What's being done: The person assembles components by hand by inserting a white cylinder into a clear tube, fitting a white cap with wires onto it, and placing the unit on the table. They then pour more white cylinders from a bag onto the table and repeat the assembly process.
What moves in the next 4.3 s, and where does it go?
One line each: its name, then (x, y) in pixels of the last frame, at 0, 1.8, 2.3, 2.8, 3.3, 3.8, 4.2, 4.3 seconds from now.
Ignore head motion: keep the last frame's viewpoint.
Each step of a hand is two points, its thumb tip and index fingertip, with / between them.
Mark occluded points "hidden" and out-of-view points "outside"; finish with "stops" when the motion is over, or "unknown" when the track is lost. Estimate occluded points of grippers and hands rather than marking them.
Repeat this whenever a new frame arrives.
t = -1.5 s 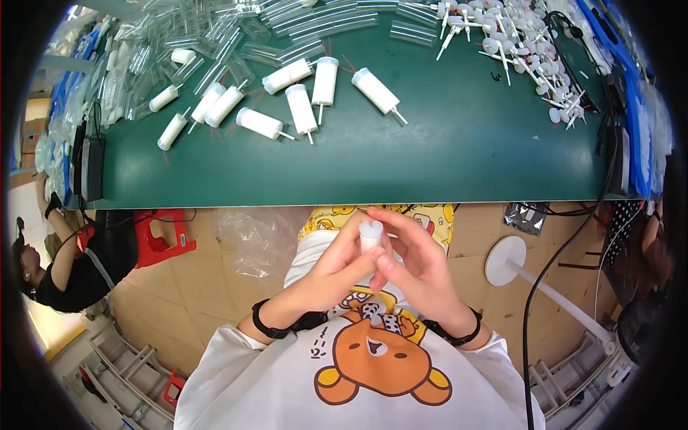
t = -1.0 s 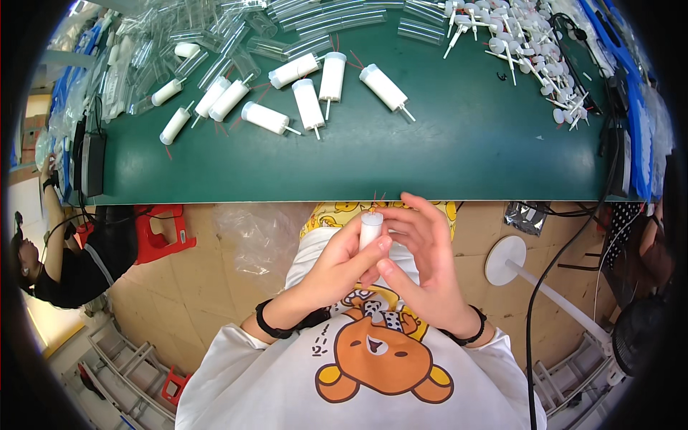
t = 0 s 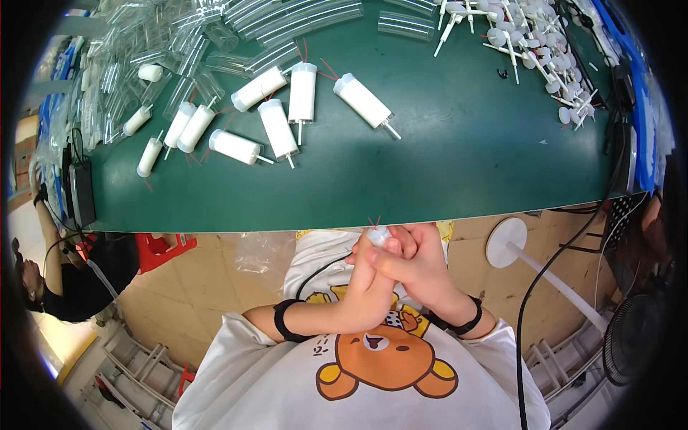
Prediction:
assembled white cylinder unit with red wires: (377, 239) (345, 375) (350, 356) (371, 335) (343, 235) (374, 56) stops
white cap with stem and red wires: hidden hidden hidden hidden hidden hidden (571, 101) (560, 89)
left hand: (398, 243)/(405, 245) (320, 360)/(380, 344) (331, 374)/(355, 325) (359, 352)/(366, 300) (329, 251)/(318, 171) (345, 251)/(333, 170) (344, 245)/(340, 177) (345, 245)/(340, 177)
right hand: (370, 256)/(366, 231) (355, 364)/(376, 347) (384, 339)/(401, 346) (395, 320)/(408, 325) (372, 261)/(379, 260) (454, 136)/(462, 120) (569, 100)/(574, 90) (561, 95)/(564, 89)

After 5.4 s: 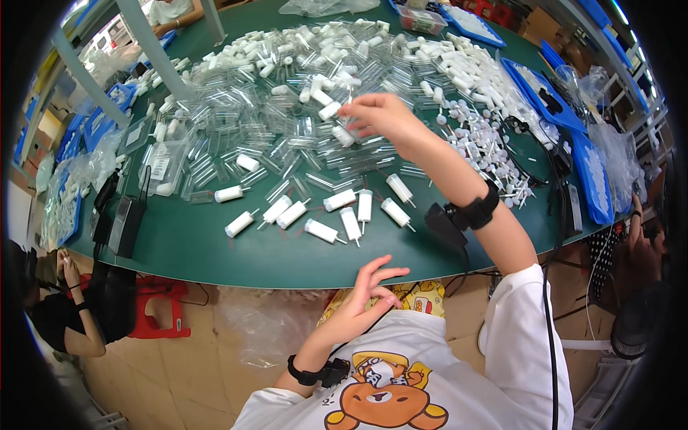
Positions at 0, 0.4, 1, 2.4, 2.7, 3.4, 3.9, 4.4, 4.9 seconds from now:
white cap with stem and red wires: hidden hidden hidden (412, 285) (400, 294) (394, 298) (397, 290) (411, 303) (414, 304)
white cylinder: (329, 111) (327, 111) (323, 110) (395, 288) (400, 290) (403, 304) (397, 304) (405, 312) (403, 310)
left hand: (391, 297)/(388, 258) (395, 298)/(393, 259) (395, 299)/(394, 258) (393, 293)/(390, 265) (393, 300)/(398, 268) (386, 311)/(399, 280) (396, 306)/(392, 271) (402, 319)/(398, 302) (403, 320)/(397, 301)
right hand: (345, 109)/(342, 117) (320, 108)/(321, 114) (309, 108)/(312, 115) (416, 316)/(405, 307) (411, 325)/(394, 327) (406, 324)/(393, 330) (403, 325)/(399, 327) (419, 307)/(410, 290) (404, 315)/(402, 293)

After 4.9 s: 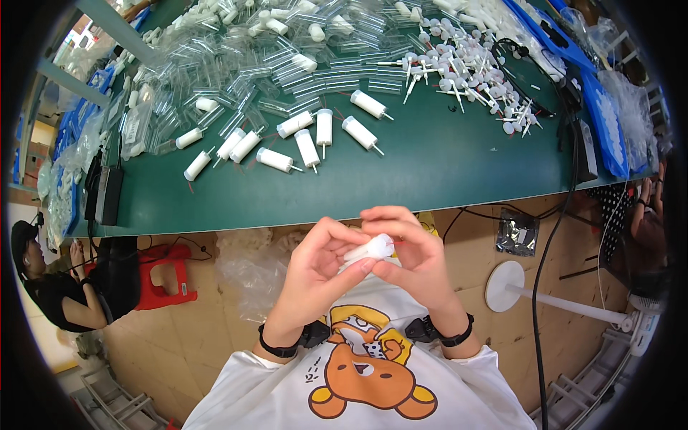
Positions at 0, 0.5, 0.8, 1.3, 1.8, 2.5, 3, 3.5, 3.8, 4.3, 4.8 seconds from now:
white cap with stem and red wires: (383, 244) (417, 77) (387, 79) (386, 267) (457, 267) (457, 282) (432, 279) (420, 273) (401, 263) (395, 249) (392, 257)
white cylinder: (368, 252) (417, 88) (395, 86) (407, 266) (436, 272) (428, 286) (411, 282) (401, 281) (389, 276) (391, 269) (389, 275)
clear plastic tube: (385, 85) (375, 133) (367, 171) (351, 244) (365, 246) (391, 289) (394, 285) (391, 283) (382, 278) (386, 271) (384, 278)
left hand: (368, 265)/(359, 240) (331, 219)/(333, 206) (336, 225)/(340, 211) (340, 223)/(362, 205) (355, 232)/(382, 232) (401, 312)/(407, 281) (405, 300)/(392, 280) (404, 296)/(388, 280) (401, 305)/(400, 284) (375, 266)/(410, 255) (377, 262)/(410, 251)
right hand: (372, 259)/(367, 229) (402, 86)/(413, 86) (377, 87)/(391, 77) (383, 276)/(368, 249) (420, 298)/(427, 254) (424, 298)/(431, 275) (408, 292)/(408, 273) (401, 290)/(398, 271) (392, 286)/(381, 255) (409, 276)/(411, 251) (396, 273)/(401, 258)

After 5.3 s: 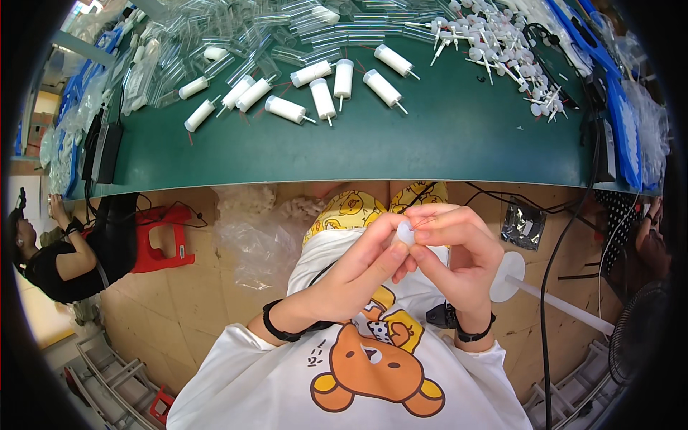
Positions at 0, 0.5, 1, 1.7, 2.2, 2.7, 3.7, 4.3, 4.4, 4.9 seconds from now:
white cap with stem and red wires: (406, 232) (399, 243) (390, 222) (379, 197) (375, 213) (380, 200) (372, 198) (373, 204) (373, 200) (366, 202)
white cylinder: (400, 245) (387, 260) (379, 255) (378, 206) (376, 221) (380, 215) (370, 210) (375, 212) (375, 208) (367, 216)
clear plastic tube: (400, 246) (387, 261) (379, 256) (378, 206) (376, 221) (380, 215) (370, 210) (375, 212) (375, 208) (367, 216)
left hand: (400, 243)/(420, 231) (389, 231)/(408, 247) (380, 226)/(396, 239) (390, 202)/(400, 208) (383, 230)/(385, 228) (377, 211)/(398, 209) (383, 210)/(388, 215) (388, 205)/(392, 217) (389, 201)/(393, 209) (370, 211)/(381, 211)
right hand: (414, 249)/(419, 236) (411, 264)/(406, 255) (396, 263)/(393, 249) (353, 218)/(359, 202) (357, 228)/(354, 208) (365, 228)/(364, 207) (351, 230)/(358, 206) (366, 229)/(360, 199) (369, 222)/(362, 191) (354, 235)/(353, 208)

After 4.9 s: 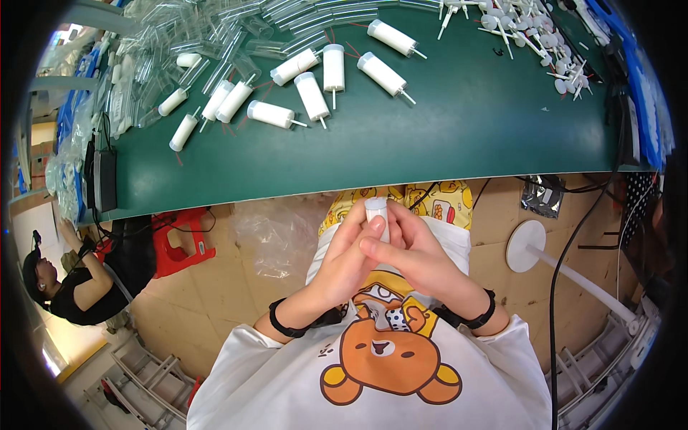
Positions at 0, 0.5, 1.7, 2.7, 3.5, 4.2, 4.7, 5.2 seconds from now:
white cap with stem and red wires: (375, 204) (373, 194) (363, 209) (378, 191) (371, 191) (373, 321) (392, 309) (372, 276)
white cylinder: (377, 220) (373, 205) (365, 224) (380, 201) (371, 202) (368, 345) (391, 330) (401, 287)
clear plastic tube: (377, 220) (373, 205) (365, 224) (380, 201) (371, 202) (368, 346) (391, 331) (401, 287)
left hand: (380, 217)/(393, 214) (383, 204)/(392, 216) (379, 228)/(390, 218) (388, 199)/(395, 214) (370, 196)/(385, 207) (335, 306)/(395, 337) (363, 314)/(398, 287) (388, 291)/(394, 253)
right hand: (365, 243)/(362, 207) (357, 227)/(361, 197) (367, 264)/(382, 184) (367, 228)/(363, 198) (352, 230)/(358, 197) (368, 351)/(387, 295) (397, 326)/(413, 296) (421, 293)/(434, 281)

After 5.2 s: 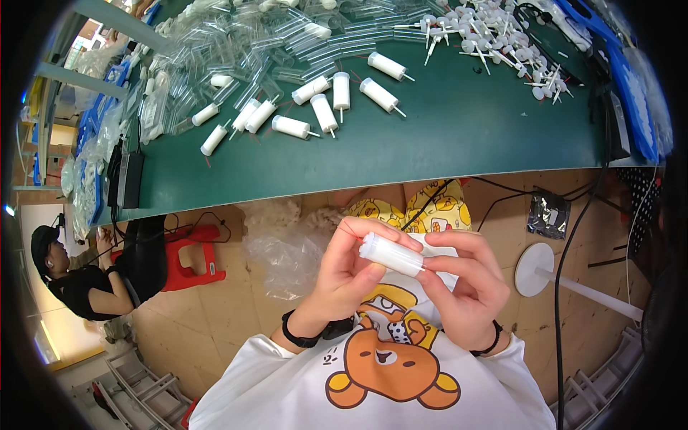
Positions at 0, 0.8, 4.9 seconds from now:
white cap with stem and red wires: (369, 245) (401, 97) (401, 97)
white cylinder: (394, 257) (415, 109) (415, 109)
clear plastic tube: (394, 257) (415, 109) (415, 109)
left hand: (385, 268)/(389, 234) (368, 221)/(356, 176) (344, 187)/(351, 188)
right hand: (417, 276)/(427, 261) (440, 138)/(447, 120) unknown

